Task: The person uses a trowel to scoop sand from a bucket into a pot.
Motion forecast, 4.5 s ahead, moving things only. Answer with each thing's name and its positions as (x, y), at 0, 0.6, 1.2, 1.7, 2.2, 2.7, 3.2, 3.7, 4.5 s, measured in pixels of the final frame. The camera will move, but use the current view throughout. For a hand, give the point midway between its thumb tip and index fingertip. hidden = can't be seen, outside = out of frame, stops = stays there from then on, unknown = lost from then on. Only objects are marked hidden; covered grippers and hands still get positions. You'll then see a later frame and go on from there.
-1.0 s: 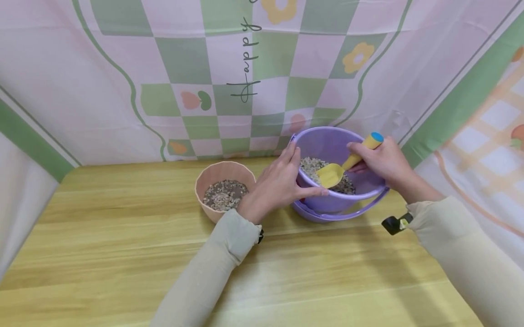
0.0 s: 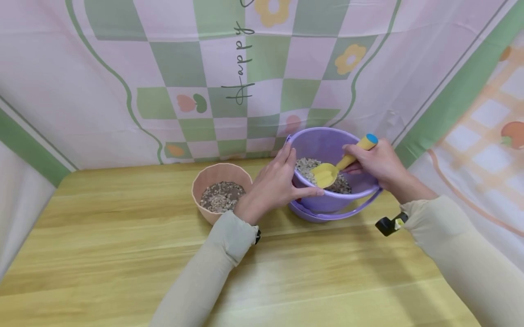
right hand: (354, 154) (353, 153) (352, 152) (350, 151) (349, 151) (350, 149) (354, 146) (357, 146) (370, 140)

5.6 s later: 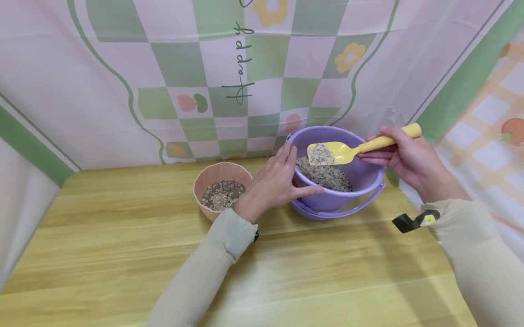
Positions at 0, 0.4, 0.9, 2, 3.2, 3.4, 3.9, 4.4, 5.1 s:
yellow trowel with blue tip: (362, 148) (364, 146) (355, 142) (307, 148) (266, 161) (266, 161) (264, 161) (276, 154) (318, 133)
left hand: (318, 166) (316, 166) (302, 167) unknown
right hand: (384, 132) (388, 130) (378, 125) (327, 129) (280, 144) (278, 146) (274, 148) (288, 140) (336, 117)

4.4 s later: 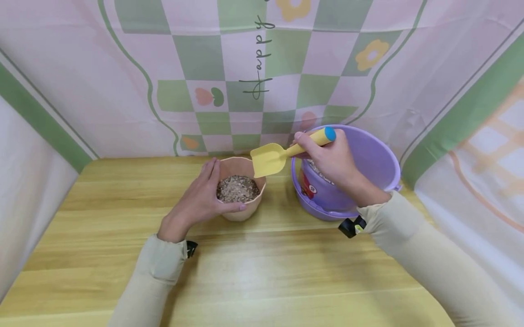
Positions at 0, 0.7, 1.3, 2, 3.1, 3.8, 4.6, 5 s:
yellow trowel with blue tip: (292, 152) (337, 132) (372, 129) (378, 138) (374, 148) (371, 152) (372, 156) (371, 157)
left hand: (242, 181) (243, 181) (259, 175) (297, 167) (332, 161) stops
right hand: (305, 138) (356, 117) (391, 112) (395, 124) (386, 137) (379, 143) (382, 143) (390, 145)

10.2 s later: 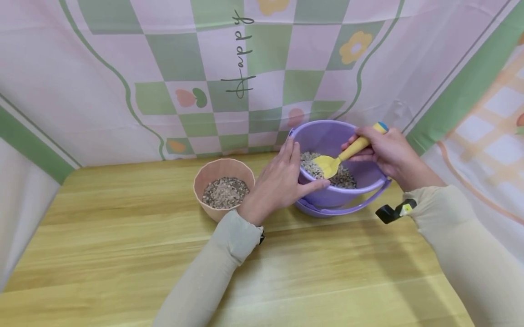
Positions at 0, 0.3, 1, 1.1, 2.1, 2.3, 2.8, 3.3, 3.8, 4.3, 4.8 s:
yellow trowel with blue tip: (346, 154) (346, 155) (345, 155) (345, 155) (344, 153) (344, 153) (344, 151) (346, 149) (350, 147) (353, 147) (360, 143)
right hand: (360, 134) (360, 135) (361, 135) (361, 135) (363, 133) (364, 133) (365, 132) (368, 130) (374, 129) (384, 127) (392, 124)

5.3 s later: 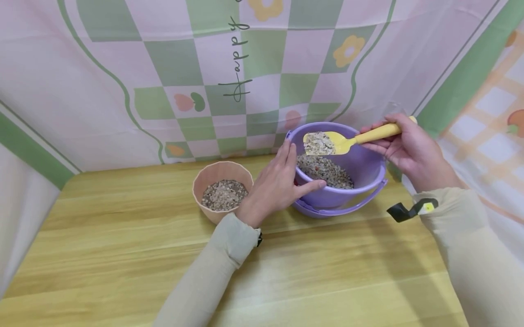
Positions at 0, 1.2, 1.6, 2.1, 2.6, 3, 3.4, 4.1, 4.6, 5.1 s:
yellow trowel with blue tip: (359, 139) (349, 134) (337, 135) (311, 142) (291, 147) (286, 148) (279, 150) (267, 153) stops
right hand: (392, 121) (383, 113) (369, 114) (340, 119) (317, 123) (309, 124) (303, 124) (285, 130) (279, 133) (281, 131)

